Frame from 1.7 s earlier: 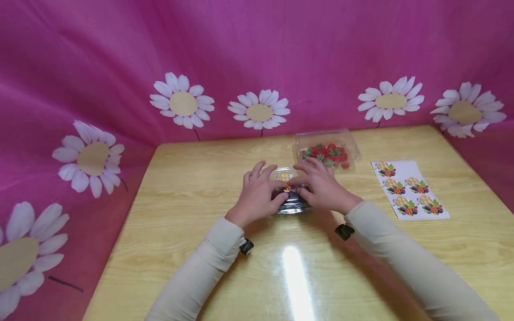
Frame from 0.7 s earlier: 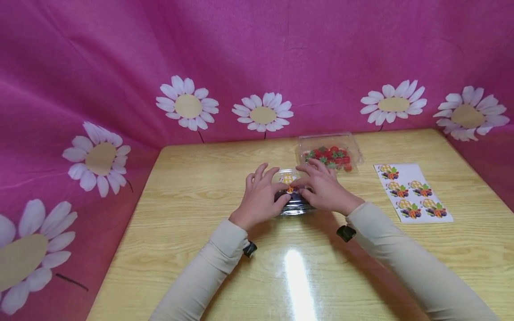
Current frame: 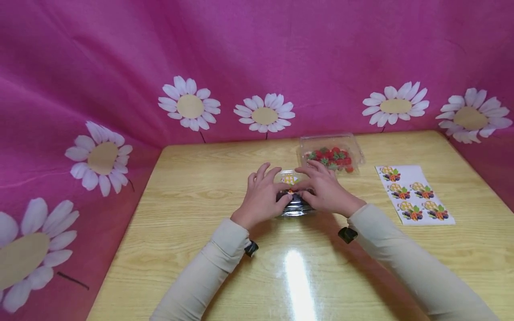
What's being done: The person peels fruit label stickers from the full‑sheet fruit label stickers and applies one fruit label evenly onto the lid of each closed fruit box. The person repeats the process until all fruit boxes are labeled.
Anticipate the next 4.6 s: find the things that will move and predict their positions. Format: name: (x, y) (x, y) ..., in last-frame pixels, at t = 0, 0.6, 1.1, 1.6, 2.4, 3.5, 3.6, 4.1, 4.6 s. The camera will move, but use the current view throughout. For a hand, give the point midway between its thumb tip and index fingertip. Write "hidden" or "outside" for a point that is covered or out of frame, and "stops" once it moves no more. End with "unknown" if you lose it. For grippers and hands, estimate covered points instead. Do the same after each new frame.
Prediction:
left hand: (292, 190) (292, 191) (292, 185) (290, 189) (292, 192) (290, 191) (289, 187) (255, 179) (255, 184)
right hand: (298, 189) (301, 189) (298, 183) (300, 187) (300, 187) (298, 188) (300, 189) (321, 176) (326, 184)

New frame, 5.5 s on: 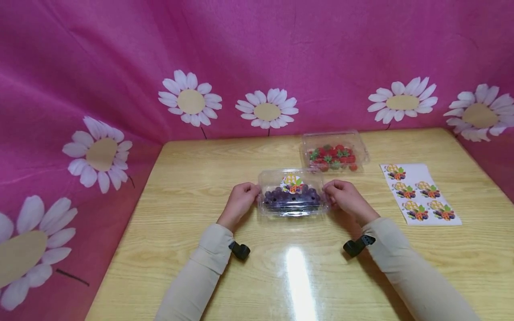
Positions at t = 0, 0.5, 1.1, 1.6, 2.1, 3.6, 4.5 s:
clear plastic box of grapes: (292, 193) (292, 193) (292, 192) (293, 192) (292, 192) (250, 183) (236, 169)
left hand: (263, 189) (263, 190) (263, 190) (263, 189) (263, 187) (224, 182) (213, 168)
right hand: (324, 188) (323, 189) (323, 189) (324, 189) (325, 188) (283, 180) (267, 165)

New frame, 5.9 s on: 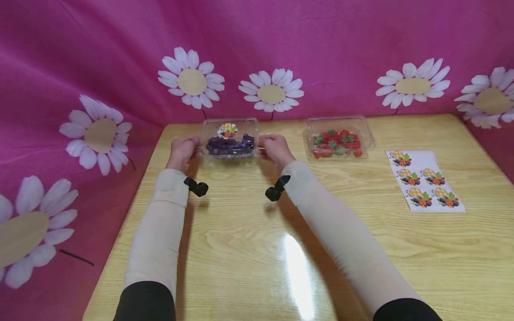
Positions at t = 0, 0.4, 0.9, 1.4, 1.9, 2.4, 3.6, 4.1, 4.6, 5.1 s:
left hand: (206, 139) (206, 141) (208, 140) (208, 140) (203, 140) (194, 139) (242, 144) (267, 154) (276, 153) (289, 150)
right hand: (262, 140) (260, 140) (261, 140) (262, 142) (268, 145) (278, 150) (331, 170) (341, 165) (355, 154) (367, 141)

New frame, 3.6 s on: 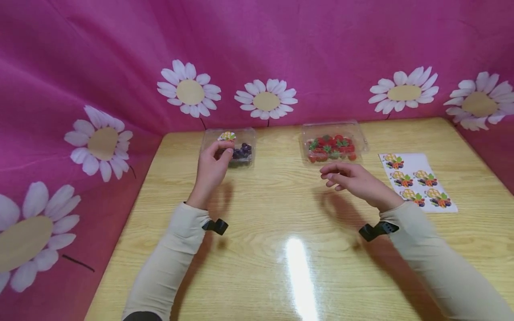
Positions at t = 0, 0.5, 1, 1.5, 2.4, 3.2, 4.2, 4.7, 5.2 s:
left hand: (238, 148) (262, 158) (271, 157) (283, 154) (299, 151) (312, 152) (312, 155) (312, 154) (305, 155)
right hand: (324, 173) (333, 168) (347, 156) (359, 144) (367, 139) (362, 144) (360, 147) (361, 146) (355, 149)

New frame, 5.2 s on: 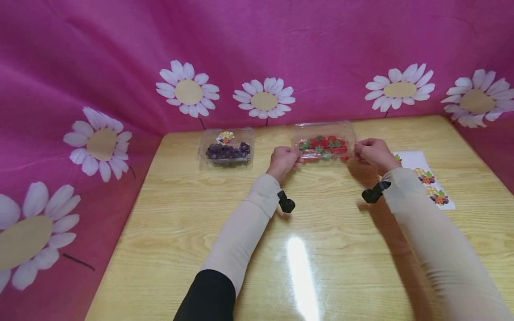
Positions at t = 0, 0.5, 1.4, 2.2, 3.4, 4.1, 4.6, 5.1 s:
clear plastic box of strawberries: (324, 144) (313, 146) (294, 163) (286, 169) (282, 192) (284, 196) stops
left hand: (303, 154) (289, 156) (268, 178) (258, 185) (254, 208) (256, 212) (256, 213) (246, 202)
right hand: (353, 148) (341, 152) (326, 172) (318, 181) (315, 204) (318, 210) (318, 208) (323, 201)

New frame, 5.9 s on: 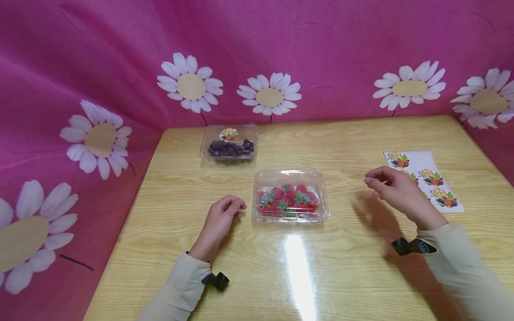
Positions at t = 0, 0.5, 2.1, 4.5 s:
left hand: (247, 202) (244, 205) (243, 202) (234, 205)
right hand: (364, 178) (377, 169) unknown

